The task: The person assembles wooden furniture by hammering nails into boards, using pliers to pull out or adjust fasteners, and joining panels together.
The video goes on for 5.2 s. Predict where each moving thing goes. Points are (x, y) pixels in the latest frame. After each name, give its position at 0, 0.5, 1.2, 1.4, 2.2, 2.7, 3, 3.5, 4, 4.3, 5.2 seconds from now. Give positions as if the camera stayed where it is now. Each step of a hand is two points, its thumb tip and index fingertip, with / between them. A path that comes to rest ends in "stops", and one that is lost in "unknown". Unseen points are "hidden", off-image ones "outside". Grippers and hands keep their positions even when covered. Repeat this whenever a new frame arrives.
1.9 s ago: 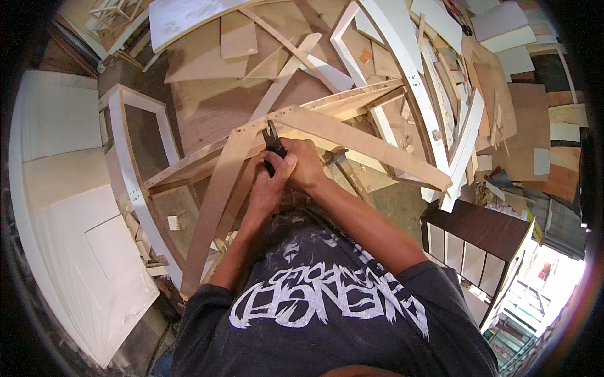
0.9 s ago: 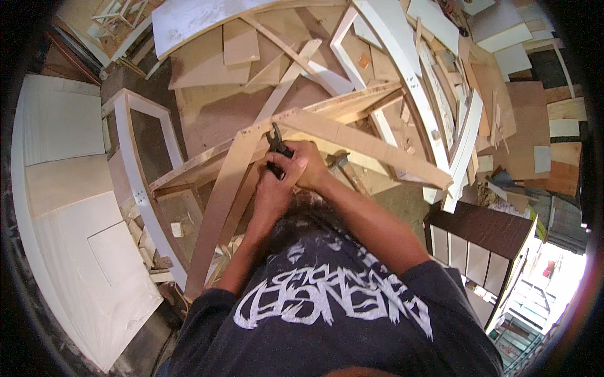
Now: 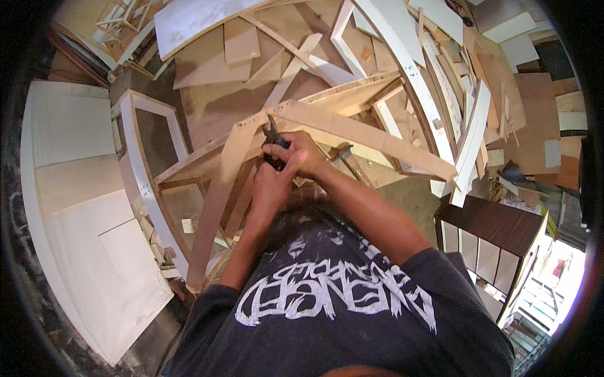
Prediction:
black-handled pliers: (274, 140) (291, 155) (310, 157) (308, 160) (272, 145) (277, 141) (279, 143) (301, 162) (283, 161) (268, 156) (288, 151)
left hand: (301, 157)/(273, 160) (282, 179)/(286, 187) (261, 135)/(242, 117) (258, 135)/(243, 119) (252, 137)/(241, 122) (256, 135)/(243, 120) (252, 136)/(243, 120) (251, 138)/(242, 122) (245, 139)/(223, 129) (246, 138)/(227, 129) (233, 138)/(226, 141)
right hand: (266, 149)/(274, 152) (288, 161)/(286, 163) (304, 171)/(302, 161) (306, 173)/(302, 163) (274, 159)/(272, 147) (273, 155)/(277, 150) (279, 156)/(279, 160) (303, 182)/(297, 179) (296, 178)/(278, 178) (284, 165)/(264, 169) (301, 169)/(283, 154)

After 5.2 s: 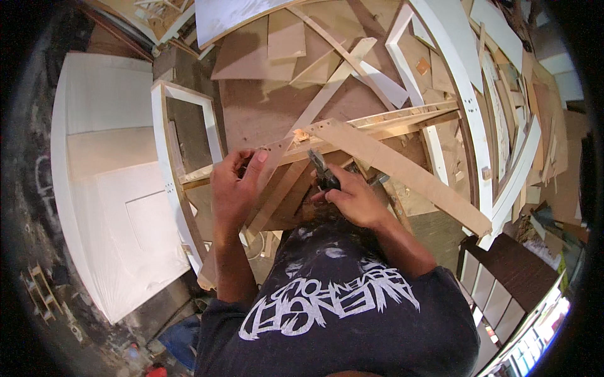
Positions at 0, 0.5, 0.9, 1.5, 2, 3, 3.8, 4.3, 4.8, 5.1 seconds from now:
black-handled pliers: (323, 172) (366, 143) (347, 137) (372, 170) (343, 193) (314, 198) (305, 177) (299, 170) (293, 157) (293, 154)
wooden-handled claw hammer: (396, 203) (396, 203) (396, 203) (396, 203) (396, 203) (396, 203) (396, 203) (396, 203) (396, 203) (389, 192)
left hand: (263, 155)/(256, 154) (268, 154)/(265, 156) (273, 153)/(273, 148) (275, 160)/(288, 160) (276, 164)/(287, 169) (285, 182)/(278, 165) (282, 173)/(273, 155) (276, 158)/(277, 145) (276, 148)/(275, 137) (276, 143)/(274, 135)
right hand: (333, 194)/(316, 173) (369, 173)/(354, 138) (366, 146)/(346, 108) (362, 168)/(354, 141) (343, 209)/(338, 197) (306, 225)/(303, 202) (290, 211)/(291, 198) (296, 184)/(292, 174) (339, 182)/(342, 167) (395, 195)/(405, 186)

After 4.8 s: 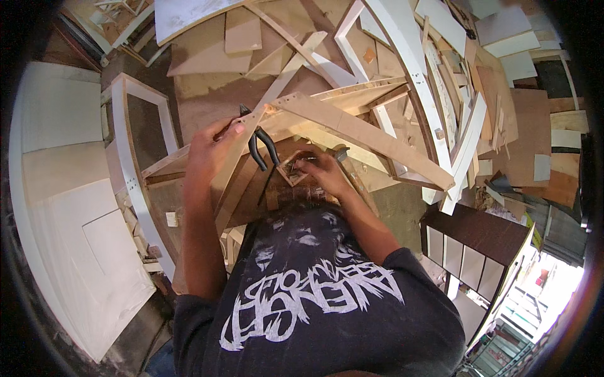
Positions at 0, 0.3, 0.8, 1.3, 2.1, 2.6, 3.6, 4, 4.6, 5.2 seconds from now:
wooden-handled claw hammer: (351, 171) (348, 169) (339, 196) (294, 138) (309, 143) (309, 149) (297, 147) (312, 156) (315, 151) (306, 153)
left hand: (242, 127)/(238, 121) (240, 126)/(235, 121) (244, 127)/(236, 121) (247, 123)/(240, 125) (248, 127)/(241, 135) stops
right hand: (300, 163)/(300, 150) (353, 174)/(361, 165) (344, 210)/(346, 200) (311, 161)/(319, 160) (312, 161)/(313, 154) (307, 162)/(311, 154) (304, 166)/(308, 156) (305, 168)/(309, 156) (305, 167)/(311, 151) (300, 163)/(307, 152)

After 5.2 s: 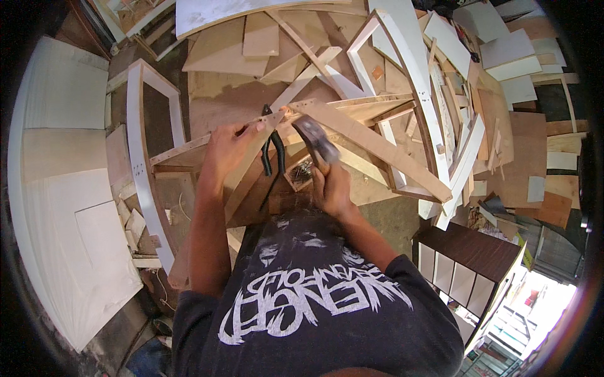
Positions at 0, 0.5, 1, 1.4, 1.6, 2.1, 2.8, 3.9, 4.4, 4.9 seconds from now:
black-handled pliers: (273, 139) (271, 140) (270, 140) (269, 140) (271, 140) (269, 139) (269, 139) (278, 155) (267, 157) (264, 158)
wooden-handled claw hammer: (319, 156) (319, 151) (320, 148) (307, 140) (304, 143) (345, 188) (347, 179) (355, 178) stops
left hand: (259, 124)/(254, 137) (258, 125)/(251, 137) (256, 124)/(248, 136) (257, 124)/(248, 135) (257, 125)/(250, 135) (256, 124)/(252, 128) (247, 125)/(251, 128) (265, 133)/(246, 133) (258, 140)/(240, 119) (252, 152)/(239, 127)
right hand: (309, 166)/(316, 157) (309, 166)/(316, 156) (311, 165)/(316, 157) (310, 164)/(317, 159) (311, 169)/(318, 160) (343, 191)/(351, 182) (334, 178)/(342, 166) (278, 168)/(264, 151) (271, 158)/(257, 156) (273, 159)/(256, 164)

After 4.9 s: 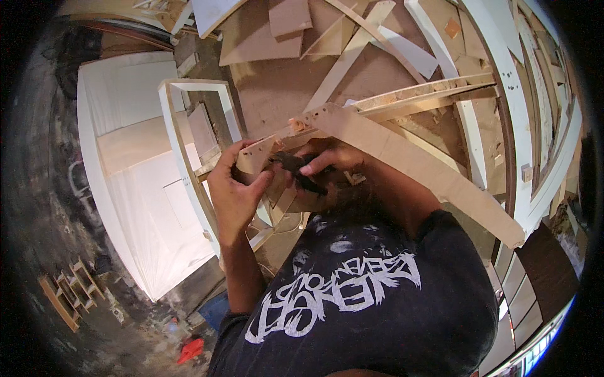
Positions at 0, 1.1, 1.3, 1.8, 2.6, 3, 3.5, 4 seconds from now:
black-handled pliers: (295, 167) (279, 166) (274, 164) (277, 162) (281, 161) (286, 161) (291, 167) (353, 168)
left hand: (270, 171)/(253, 145) (270, 160)/(256, 136) (260, 157)/(247, 133) (264, 158)/(252, 131) (273, 158)/(256, 141) (274, 163)/(254, 150) (279, 169)/(262, 148) (280, 174)/(246, 149)
right hand: (302, 171)/(290, 171) (288, 166)/(265, 182) (279, 166)/(264, 171) (284, 164)/(265, 176) (286, 151)/(277, 173) (293, 162)/(286, 178) (288, 179)/(276, 177) (345, 178)/(345, 167)

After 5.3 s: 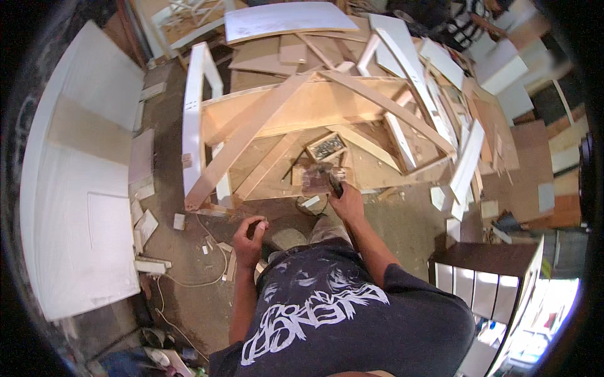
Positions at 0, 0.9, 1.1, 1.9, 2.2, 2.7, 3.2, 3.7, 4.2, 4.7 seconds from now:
black-handled pliers: (334, 183) (365, 148) (372, 148) (426, 196) (428, 157) (428, 160) hidden hidden hidden hidden
wooden-handled claw hammer: hidden (363, 144) (368, 144) (423, 189) (423, 153) (425, 153) hidden hidden hidden hidden
white wooden table frame with diagonal braces: (297, 106) (297, 106) (297, 106) (297, 106) (297, 106) (297, 106) (315, 103) (310, 92) (335, 76) (330, 99)
left hand: (263, 221)/(263, 218) (304, 157)/(305, 156) (298, 152)/(300, 151) (399, 192)/(397, 190) (409, 185)/(406, 184) (360, 175)/(354, 175) (193, 106)/(170, 113) (173, 116)/(166, 118) (159, 134)/(143, 133) (170, 158)/(159, 159)
right hand: (331, 197)/(338, 186) (362, 158)/(368, 146) (369, 160)/(374, 149) (420, 206)/(428, 201) (420, 167)/(425, 161) (426, 129)/(428, 123) (403, 88)/(401, 83) (415, 84)/(417, 83) (439, 100)/(446, 92) (441, 119)/(454, 114)

